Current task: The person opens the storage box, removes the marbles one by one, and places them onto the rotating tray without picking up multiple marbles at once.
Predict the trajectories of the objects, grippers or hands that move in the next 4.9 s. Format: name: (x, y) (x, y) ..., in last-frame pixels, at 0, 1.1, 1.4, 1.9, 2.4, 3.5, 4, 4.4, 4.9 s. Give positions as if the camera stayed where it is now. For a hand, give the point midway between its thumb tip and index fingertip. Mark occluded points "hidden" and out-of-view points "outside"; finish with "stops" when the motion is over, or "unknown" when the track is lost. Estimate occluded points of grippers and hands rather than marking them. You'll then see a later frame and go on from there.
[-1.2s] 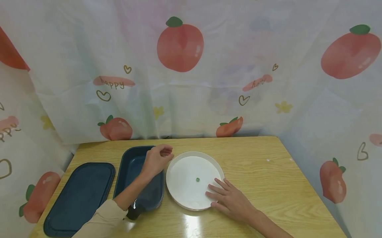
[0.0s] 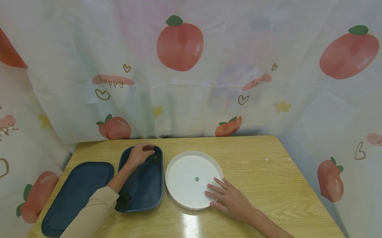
green glass marble: hidden hidden (151, 157) (150, 156) (151, 153) (177, 156) (188, 167) (191, 171) (193, 174)
left hand: (161, 149) (159, 155) (158, 156) (157, 156) (159, 152) (184, 156) (195, 166) (198, 171) (200, 174)

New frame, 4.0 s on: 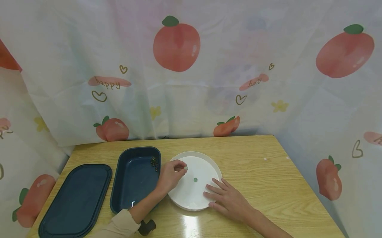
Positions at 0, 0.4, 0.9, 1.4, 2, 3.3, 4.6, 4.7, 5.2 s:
green glass marble: (186, 168) (189, 172) (191, 174) stops
left hand: (194, 167) (197, 171) (198, 175) (198, 175) (200, 175) (199, 175) (171, 153) (169, 153) (160, 154)

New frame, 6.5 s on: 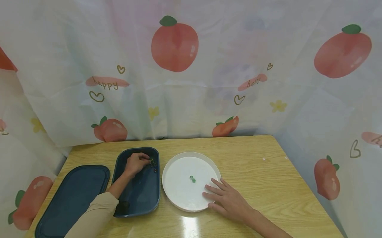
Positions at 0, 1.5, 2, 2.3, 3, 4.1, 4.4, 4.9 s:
dark green glass marble: hidden (150, 160) (150, 160) (149, 160) (154, 155) (181, 165) (185, 170) (187, 175)
left hand: (157, 160) (157, 161) (157, 160) (156, 160) (161, 154) (189, 165) (193, 169) (194, 175)

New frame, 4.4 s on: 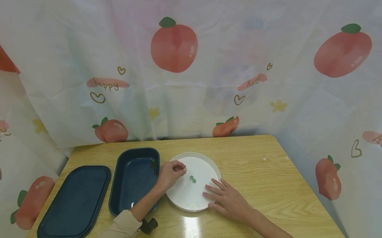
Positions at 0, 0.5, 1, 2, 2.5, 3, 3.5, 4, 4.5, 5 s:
dark green glass marble: (185, 170) (187, 175) (188, 178) (190, 180) stops
left hand: (193, 169) (194, 175) (195, 178) (197, 180) (197, 180) (196, 178) (195, 169) (177, 159) (164, 155) (159, 155)

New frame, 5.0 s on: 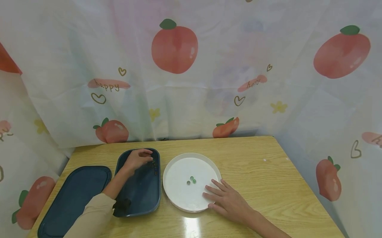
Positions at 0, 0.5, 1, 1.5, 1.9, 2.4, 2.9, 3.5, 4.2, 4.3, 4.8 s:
yellow-green glass marble: hidden hidden hidden (152, 160) (152, 160) (152, 157) (156, 154) (169, 158) (182, 169) (184, 169) (185, 172)
left hand: (159, 156) (159, 159) (159, 159) (160, 160) (160, 160) (159, 156) (163, 153) (177, 158) (190, 168) (191, 169) (192, 171)

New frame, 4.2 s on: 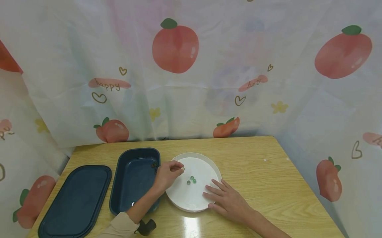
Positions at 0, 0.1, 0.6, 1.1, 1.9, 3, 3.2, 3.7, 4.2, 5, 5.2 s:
yellow-green glass marble: (183, 169) (184, 169) (185, 172) (185, 171) (187, 174) stops
left hand: (190, 168) (192, 169) (193, 171) (192, 171) (194, 174) (196, 175) (196, 175) (196, 175) (195, 174) (191, 161) (184, 157)

